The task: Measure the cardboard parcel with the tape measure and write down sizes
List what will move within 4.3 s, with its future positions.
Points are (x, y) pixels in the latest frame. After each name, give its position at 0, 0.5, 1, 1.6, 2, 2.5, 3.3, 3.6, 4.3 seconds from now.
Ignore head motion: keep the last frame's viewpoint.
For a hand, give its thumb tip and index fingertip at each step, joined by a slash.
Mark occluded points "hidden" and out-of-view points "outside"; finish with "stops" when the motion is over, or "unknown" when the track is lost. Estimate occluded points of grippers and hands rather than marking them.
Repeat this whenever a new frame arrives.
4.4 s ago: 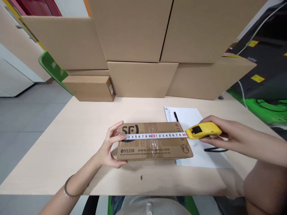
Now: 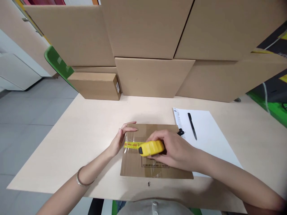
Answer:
SF cardboard parcel with yellow tape: (155, 150) (155, 151) (154, 150) (154, 151) (154, 150) (155, 149) (155, 150) (156, 149) (162, 140)
yellow tape measure: (152, 148) (143, 141) (200, 142) (132, 147) (185, 180) (168, 119) (194, 173) (193, 132) (198, 123)
left hand: (121, 128)/(135, 132) (127, 138)/(135, 132) (128, 141)/(135, 132) (118, 131)/(135, 128) (154, 183)/(155, 165) (168, 202)/(177, 178) (130, 144)/(129, 131) unknown
right hand: (147, 157)/(147, 140) (140, 149)/(139, 138) (195, 150)/(197, 144) (136, 149)/(127, 145) (195, 182)/(179, 180) (172, 122)/(162, 120) (196, 174)/(191, 171) (192, 141)/(190, 134) (192, 135)/(190, 121)

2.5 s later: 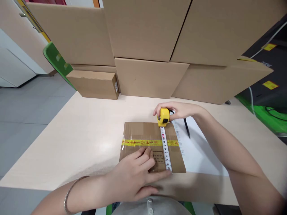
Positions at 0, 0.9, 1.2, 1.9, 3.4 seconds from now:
SF cardboard parcel with yellow tape: (151, 146) (151, 146) (151, 146) (157, 137) (153, 143)
yellow tape measure: (164, 117) (185, 166) (186, 130) (189, 119) (130, 127)
left hand: (161, 194)/(171, 171) (127, 140)/(127, 128) unknown
right hand: (167, 120)/(158, 118) (187, 167)/(183, 164) (185, 138)/(184, 132) (183, 128)/(182, 117) (131, 135)/(127, 127)

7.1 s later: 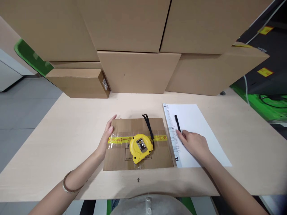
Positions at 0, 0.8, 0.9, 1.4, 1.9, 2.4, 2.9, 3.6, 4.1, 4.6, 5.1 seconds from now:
SF cardboard parcel with yellow tape: hidden (141, 147) (141, 147) (141, 146) (141, 146) (141, 147) (141, 147) (141, 146) (140, 148) (142, 144) (149, 144)
yellow tape measure: (141, 148) (129, 138) (119, 135) (177, 136) (186, 135) (121, 135) (164, 162) (152, 109) (166, 164) (182, 135) (181, 119)
right hand: (178, 131)/(185, 140) (121, 154)/(117, 134) (114, 149)/(105, 130) (168, 144)/(165, 134) (176, 144)/(175, 134) (119, 144)/(107, 137) (171, 169)/(157, 173) (160, 113)/(151, 108) (175, 173)/(163, 176) (184, 145)/(178, 135) (177, 135)/(178, 122)

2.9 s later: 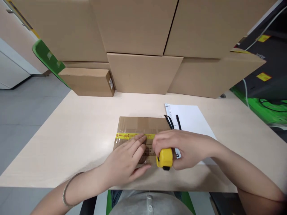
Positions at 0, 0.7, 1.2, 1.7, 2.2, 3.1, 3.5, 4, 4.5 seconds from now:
SF cardboard parcel with yellow tape: (144, 140) (144, 140) (145, 139) (145, 138) (153, 136) (153, 136) (153, 136) (145, 140) (144, 141)
yellow tape measure: (165, 158) (154, 107) (167, 160) (183, 134) (182, 117) (207, 128) (171, 125) (143, 115) (143, 142)
left hand: (150, 170)/(153, 151) (151, 175)/(164, 160) (139, 159)/(143, 143) (120, 120)/(126, 114) (126, 154)/(120, 118) (125, 154)/(125, 130) (125, 155)/(123, 126) (119, 137)/(119, 114) (122, 120)/(127, 117)
right hand: (172, 159)/(160, 162) (163, 108)/(155, 104) (176, 163)/(165, 164) (184, 140)/(179, 130) (178, 124)/(179, 114) (199, 134)/(200, 130) (169, 134)/(169, 127) (137, 128)/(133, 106) (137, 141)/(138, 135)

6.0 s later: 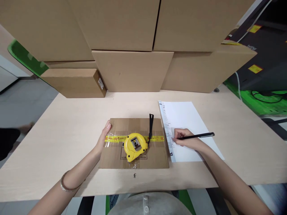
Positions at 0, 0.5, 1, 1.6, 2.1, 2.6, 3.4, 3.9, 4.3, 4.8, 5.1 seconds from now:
yellow tape measure: (135, 146) (135, 146) (135, 146) (135, 146) (133, 147) (112, 136) (181, 134) (118, 138) (162, 165) (150, 112) (149, 108)
black pen: (196, 136) (194, 136) (195, 131) (169, 121) (163, 128) stops
right hand: (171, 140)/(180, 140) (171, 140)/(179, 140) (171, 136)/(180, 139) (169, 122)/(171, 124) (132, 159)/(130, 137) (104, 148)/(104, 130) (173, 143)/(175, 134) (120, 145)/(107, 140) (169, 170)/(155, 171) (152, 117)/(143, 117) (143, 108)/(139, 105)

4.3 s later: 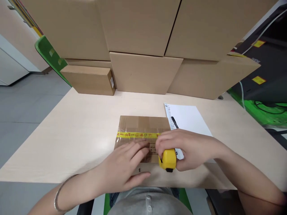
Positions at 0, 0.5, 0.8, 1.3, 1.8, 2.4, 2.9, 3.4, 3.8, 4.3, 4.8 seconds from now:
SF cardboard parcel with yellow tape: (145, 139) (145, 138) (145, 138) (145, 138) (145, 137) (153, 135) (150, 137) (152, 135) (153, 136) (148, 139) (146, 136)
yellow tape measure: (168, 159) (158, 111) (157, 107) (163, 145) (180, 128) (176, 117) (142, 127) (202, 128) (150, 123) (150, 115) (139, 136)
left hand: (149, 175)/(151, 154) (154, 183)/(165, 163) (155, 183)/(165, 161) (155, 193)/(153, 158) unknown
right hand: (177, 162)/(164, 161) (161, 114)/(153, 114) (153, 106)/(148, 103) (172, 145)/(159, 147) (180, 131)/(176, 128) (172, 125)/(171, 115) (140, 135)/(137, 125) (200, 134)/(197, 126) (149, 131)/(149, 123) (143, 120)/(142, 104) (136, 130)/(139, 126)

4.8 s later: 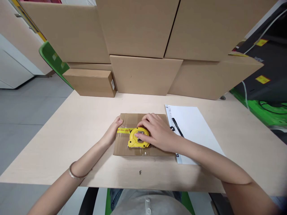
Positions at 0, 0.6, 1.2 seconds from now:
black pen: (178, 127) (180, 131) (198, 129)
right hand: (136, 132)/(139, 128) (178, 131)/(183, 138) (174, 131)/(182, 132)

